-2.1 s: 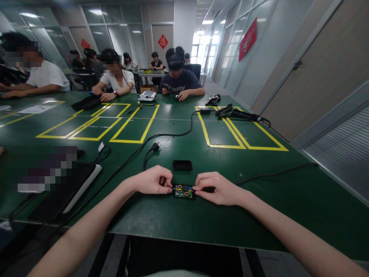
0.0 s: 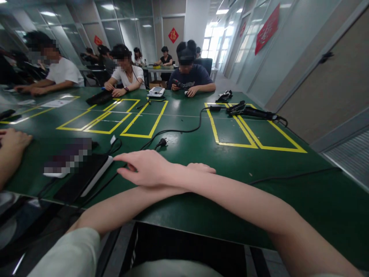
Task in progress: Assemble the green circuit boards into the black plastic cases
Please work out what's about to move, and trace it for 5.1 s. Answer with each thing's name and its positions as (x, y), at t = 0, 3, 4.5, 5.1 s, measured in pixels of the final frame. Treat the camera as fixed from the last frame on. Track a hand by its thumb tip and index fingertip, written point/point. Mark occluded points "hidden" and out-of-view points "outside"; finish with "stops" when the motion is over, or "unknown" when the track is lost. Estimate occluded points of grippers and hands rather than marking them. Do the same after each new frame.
right hand: (122, 173)/(116, 166) (77, 201)/(63, 199) (181, 168)/(181, 171) (197, 184)/(199, 187)

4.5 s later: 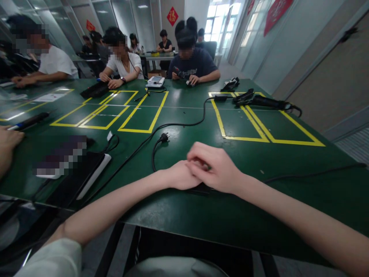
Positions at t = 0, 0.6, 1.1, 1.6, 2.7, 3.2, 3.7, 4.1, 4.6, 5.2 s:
green circuit board with power cord: hidden hidden hidden hidden (291, 140) (298, 135) (246, 158) (195, 180) (194, 172) (195, 174)
black plastic case base: hidden (196, 190) (222, 162) hidden (279, 143) (280, 142) (242, 166) (197, 194) stops
black plastic case lid: hidden (196, 185) (222, 157) hidden (278, 137) (281, 136) (235, 155) (186, 175) (194, 156) (197, 160)
left hand: (207, 165)/(200, 169) (197, 181)/(193, 183) (180, 149)/(183, 152) (197, 177)/(198, 180) (197, 179)/(197, 181) (197, 179)/(197, 182) (197, 177)/(197, 179) (195, 186)/(194, 176) (194, 182)/(195, 163) (185, 172)/(183, 174)
right hand: (185, 166)/(185, 169) (202, 182)/(204, 185) (221, 166)/(215, 154) unknown

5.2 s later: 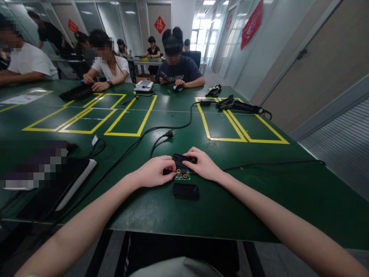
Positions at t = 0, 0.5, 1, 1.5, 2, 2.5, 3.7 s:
green circuit board with power cord: (183, 175) (182, 173) (185, 190) (185, 188) (183, 187) (184, 186) (185, 190)
black plastic case lid: (184, 161) (183, 163) (183, 163) (183, 163) (183, 163) (183, 163) (184, 179)
left hand: (174, 173)/(172, 175) (171, 174)/(167, 175) (175, 194)/(168, 191) (174, 189)/(170, 190) (172, 186)/(166, 189) (170, 184)/(169, 186) (178, 181)/(178, 179)
right hand: (183, 161)/(180, 159) (197, 174)/(198, 175) (199, 191)/(202, 195) (198, 188)/(198, 192) (194, 186)/(201, 193) (192, 168)/(194, 168) (192, 182)/(183, 179)

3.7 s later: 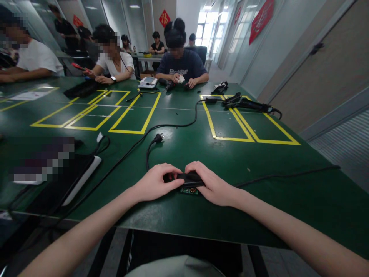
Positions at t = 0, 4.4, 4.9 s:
black plastic case lid: (189, 179) (182, 188) (182, 188)
right hand: (197, 182)/(187, 179) (178, 194)/(175, 183) (179, 194)/(175, 183)

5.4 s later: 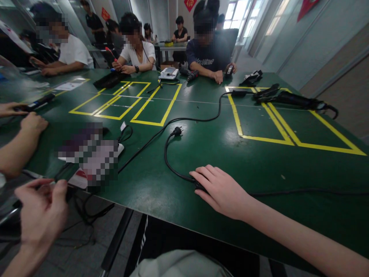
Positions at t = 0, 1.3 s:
left hand: (67, 182)/(54, 187) (236, 163)/(234, 169)
right hand: (195, 189)/(190, 177) (212, 176)/(196, 163)

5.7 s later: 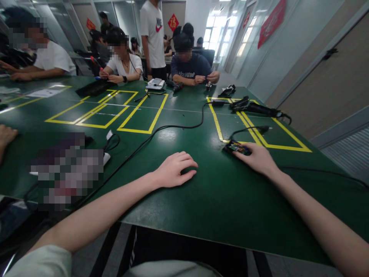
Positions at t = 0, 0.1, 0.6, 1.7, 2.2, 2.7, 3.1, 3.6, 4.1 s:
green circuit board with power cord: (238, 148) (220, 160) (198, 179) (191, 167) (191, 168) (190, 165) (190, 178) stops
black plastic case base: (232, 154) (214, 164) (196, 197) (196, 197) (191, 181) stops
black plastic case lid: (229, 147) (210, 156) (195, 166) (190, 157) stops
left hand: (196, 171)/(197, 170) (196, 172)/(198, 164) (192, 199)/(192, 174) (180, 165)/(177, 166) (186, 180)/(187, 161) (177, 164)/(177, 164) (178, 179)/(175, 177) (183, 178)/(174, 179) (184, 176)/(176, 175)
right hand: (235, 152)/(237, 150) (216, 164)/(215, 161) (196, 184)/(197, 175) (201, 171)/(198, 164) (197, 176)/(192, 161) (208, 167)/(207, 168) (207, 179)/(206, 182) (202, 174)/(206, 183) (201, 175)/(206, 181)

